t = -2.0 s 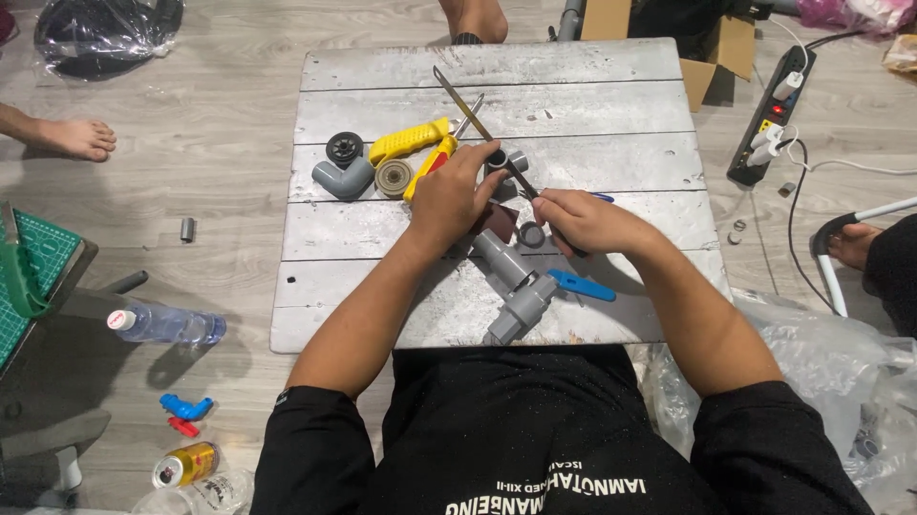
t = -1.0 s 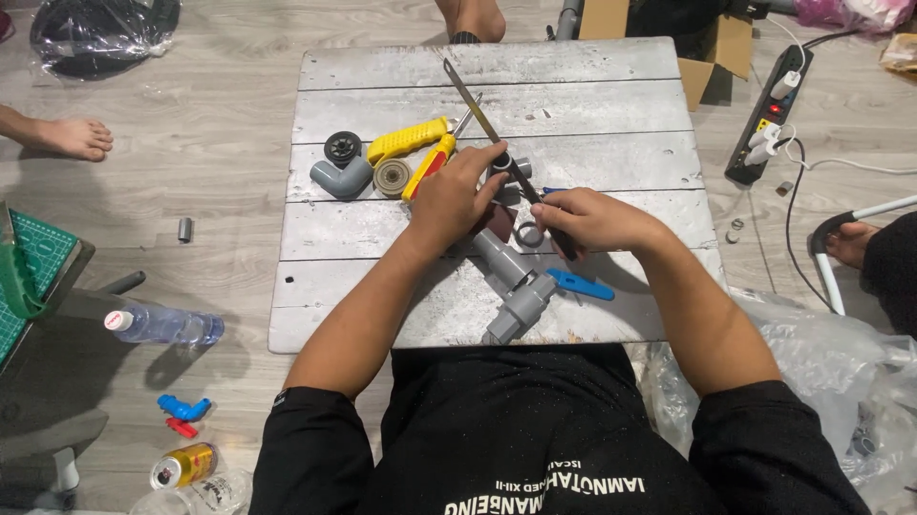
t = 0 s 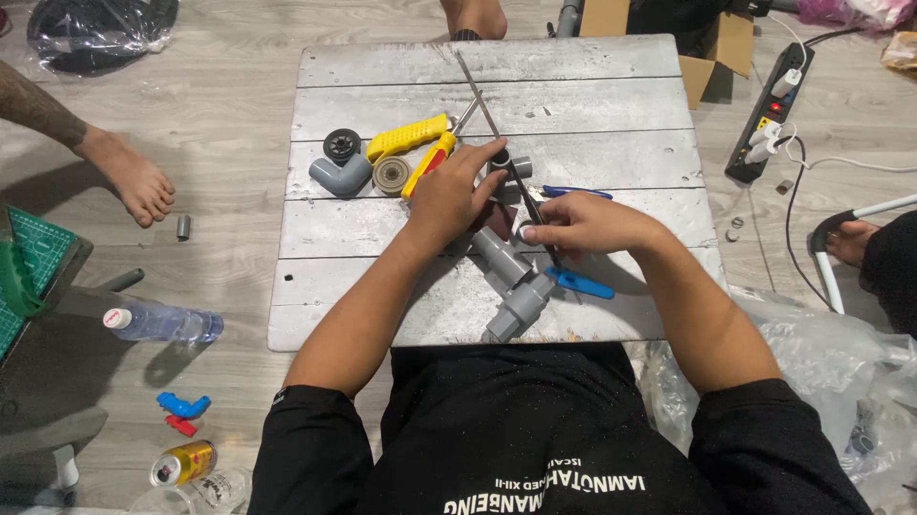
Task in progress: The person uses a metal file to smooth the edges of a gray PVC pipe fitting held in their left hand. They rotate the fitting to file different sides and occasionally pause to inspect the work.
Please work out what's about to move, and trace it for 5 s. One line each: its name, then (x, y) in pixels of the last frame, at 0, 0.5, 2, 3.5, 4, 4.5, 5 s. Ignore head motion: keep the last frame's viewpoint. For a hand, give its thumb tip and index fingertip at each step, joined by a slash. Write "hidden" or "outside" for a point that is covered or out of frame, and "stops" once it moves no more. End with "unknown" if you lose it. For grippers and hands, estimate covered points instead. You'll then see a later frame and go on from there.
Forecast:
metal saw blade with black handle: (509, 162) (515, 175) (484, 93) (452, 172) (436, 189) (435, 195) (431, 196)
gray PVC tee fitting: (502, 164) (500, 165) (487, 148) (449, 153) (476, 164) (471, 166) (467, 170)
left hand: (498, 173)/(501, 140) (498, 173)/(501, 140) (455, 132)/(463, 124) (441, 122)/(460, 138) (467, 135)/(489, 145) (456, 137)/(486, 142) (459, 143)/(483, 138)
right hand: (530, 237)/(547, 245) (533, 258)/(557, 264) (573, 149)/(561, 167) (544, 176)/(561, 171) (524, 192)/(542, 186) stops

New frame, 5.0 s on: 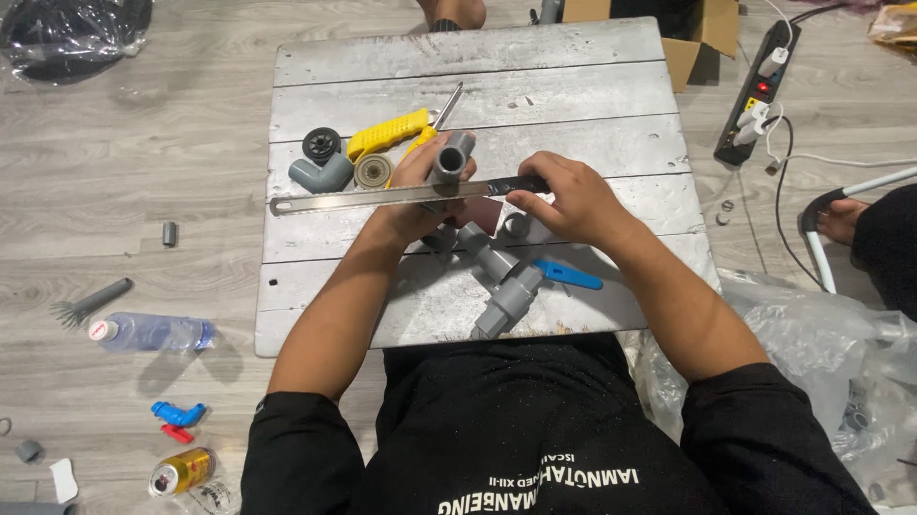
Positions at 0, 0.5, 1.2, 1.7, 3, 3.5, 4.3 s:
metal saw blade with black handle: (413, 195) (420, 190) (417, 187) (421, 186) (418, 189) (459, 143) (513, 115)
gray PVC tee fitting: (450, 166) (451, 162) (460, 161) (454, 160) (456, 163) (409, 132) (400, 142)
left hand: (440, 139)/(464, 133) (437, 130)/(461, 128) (442, 131)/(468, 128) (431, 127)/(459, 125) (439, 134)/(459, 130) (384, 106)/(403, 93) (372, 104)/(393, 92)
right hand: (509, 193)/(525, 180) (511, 191)/(529, 178) (511, 189)/(526, 183) (516, 188)/(531, 184) (508, 193)/(526, 187) (542, 153)/(562, 159) (576, 134)/(586, 137)

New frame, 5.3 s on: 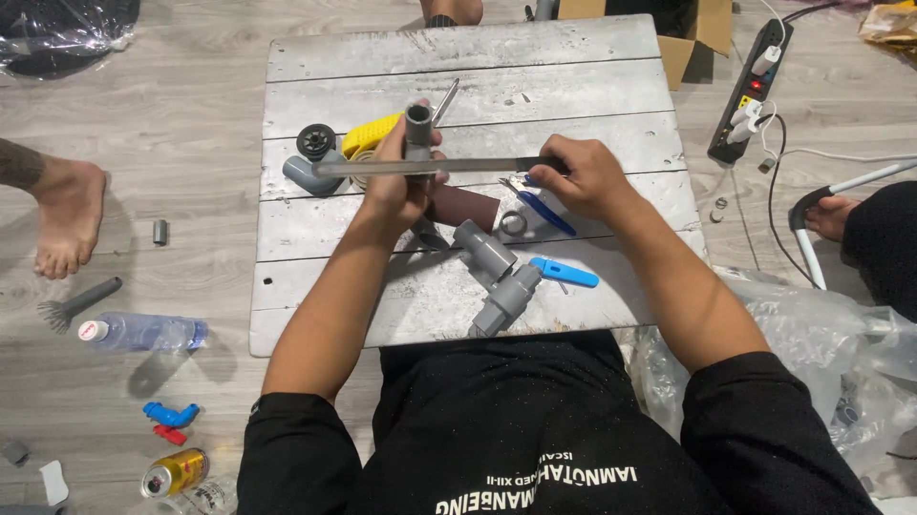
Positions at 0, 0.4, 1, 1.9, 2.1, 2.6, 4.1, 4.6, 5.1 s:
metal saw blade with black handle: (444, 166) (454, 155) (497, 112) hidden hidden (774, 28) hidden hidden hidden
gray PVC tee fitting: (418, 139) (410, 142) (400, 125) (416, 140) (420, 137) (434, 131) (443, 124) (441, 117) (451, 121)
left hand: (398, 113)/(426, 112) (395, 116)/(424, 95) (383, 109)/(399, 92) (400, 121)/(409, 92) (403, 117)/(396, 85) (411, 122)/(410, 101) (416, 122)/(410, 107) (417, 122)/(412, 108) (429, 126)/(419, 113)
right hand: (528, 166)/(549, 172) (531, 155)/(556, 167) (573, 119)/(585, 135) (753, 48)/(718, 80) (762, 48)/(722, 79) (780, 43)/(738, 62) unknown

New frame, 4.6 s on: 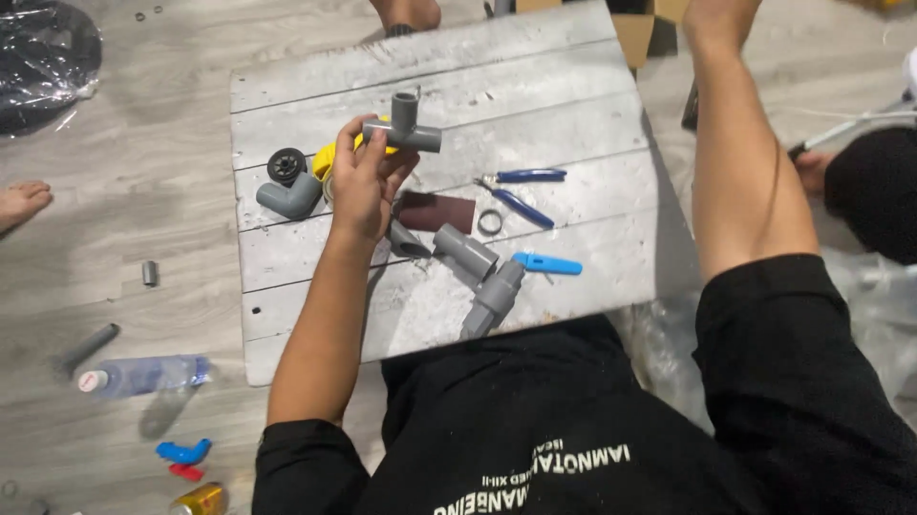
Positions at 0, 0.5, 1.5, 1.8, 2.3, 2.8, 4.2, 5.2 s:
metal saw blade with black handle: hidden hidden (439, 102) (443, 135) (403, 125) (401, 125) (411, 140) (404, 142)
gray PVC tee fitting: (403, 129) (413, 132) (417, 130) (395, 124) (389, 129) (395, 128) (403, 135) (422, 147)
left hand: (379, 137)/(373, 122) (391, 139)/(381, 127) (403, 146)/(383, 124) (396, 145)/(367, 126) (406, 145)/(372, 127) (408, 147)/(376, 132) (391, 145)/(370, 128) (393, 144)/(390, 127)

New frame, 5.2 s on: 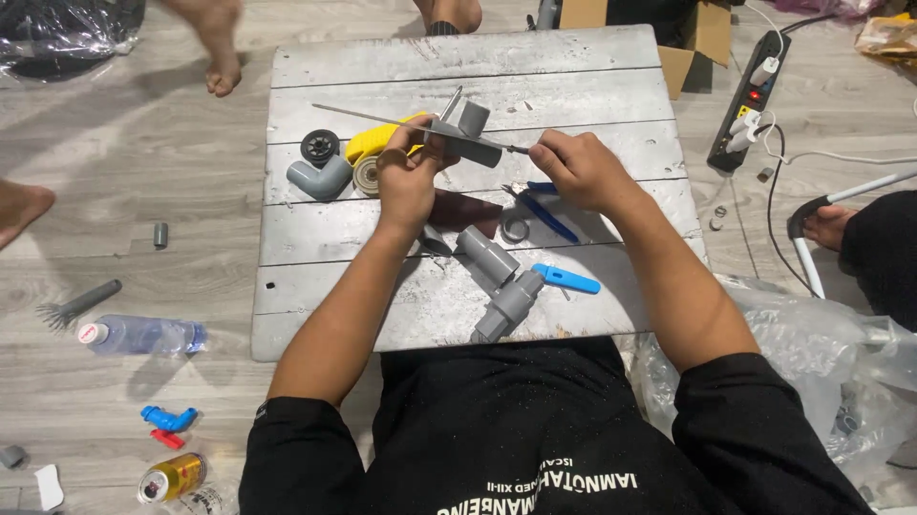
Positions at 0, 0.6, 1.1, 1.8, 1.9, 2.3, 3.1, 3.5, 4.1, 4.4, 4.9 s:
metal saw blade with black handle: (447, 133) (465, 129) (448, 145) (430, 180) (435, 183) (444, 178) (455, 168) (422, 182) (190, 270) (141, 306) (85, 349)
gray PVC tee fitting: (464, 139) (459, 138) (443, 139) (439, 168) (441, 169) (437, 166) (424, 162) (404, 171) (170, 265) (111, 312) (25, 375)
left hand: (437, 134)/(434, 116) (431, 132)/(431, 117) (406, 128)/(420, 119) (436, 151)/(458, 132) (435, 150)/(457, 135) (429, 148)/(444, 142) (419, 139)/(448, 131) (396, 149)/(420, 145) (137, 244)/(183, 221) (77, 291)/(122, 261) outside/(36, 318)
right hand: (531, 142)/(547, 169) (536, 143)/(544, 168) (530, 152)/(547, 170) (513, 179)/(530, 179) (517, 176)/(534, 177) (523, 169)/(542, 172) (529, 165)/(547, 165) (496, 169)/(515, 166) (295, 207)/(322, 200) (243, 235)/(276, 229) (182, 294)/(221, 276)

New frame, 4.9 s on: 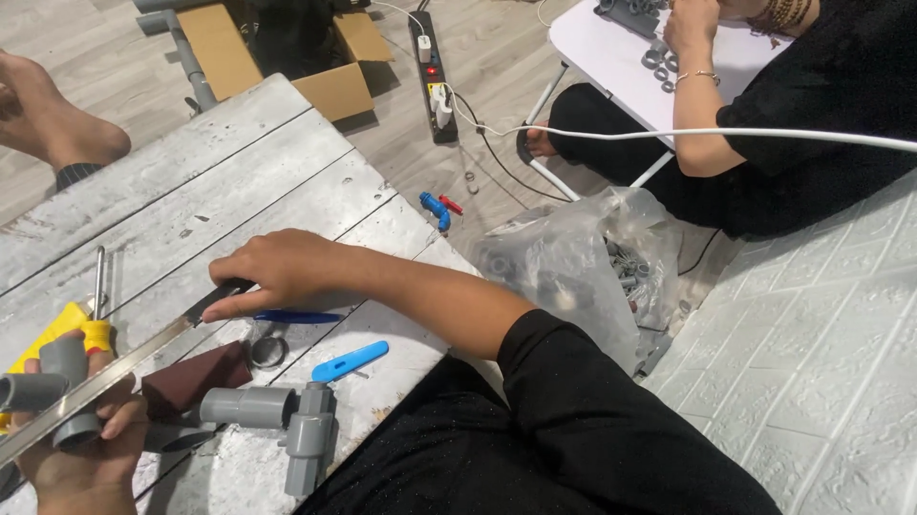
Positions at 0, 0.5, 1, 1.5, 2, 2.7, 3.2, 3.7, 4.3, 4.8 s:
metal saw blade with black handle: (117, 372) (128, 364) (428, 201) (467, 198) (459, 201) (447, 186) (443, 187) (430, 195) (435, 163) (441, 161)
gray PVC tee fitting: (57, 391) (93, 361) (385, 195) (439, 190) (437, 192) (423, 177) (426, 177) (439, 167) (449, 155) (451, 157)
left hand: (21, 370)/(70, 334) (65, 340)/(111, 308) (369, 178)/(404, 168) (426, 159)/(456, 160) (455, 214)/(454, 168) (405, 145)/(424, 155) (402, 144)/(420, 152) (408, 139)/(433, 142) (410, 144)/(422, 140) (414, 148)/(421, 140)
right hand: (211, 320)/(246, 299) (240, 303)/(271, 280) (489, 204)/(503, 199) (520, 199)/(531, 201) (523, 196)/(531, 198) (510, 189)/(529, 187) (509, 186)/(531, 191) (502, 192)/(525, 194) (515, 170)/(535, 182) (523, 169)/(536, 184)

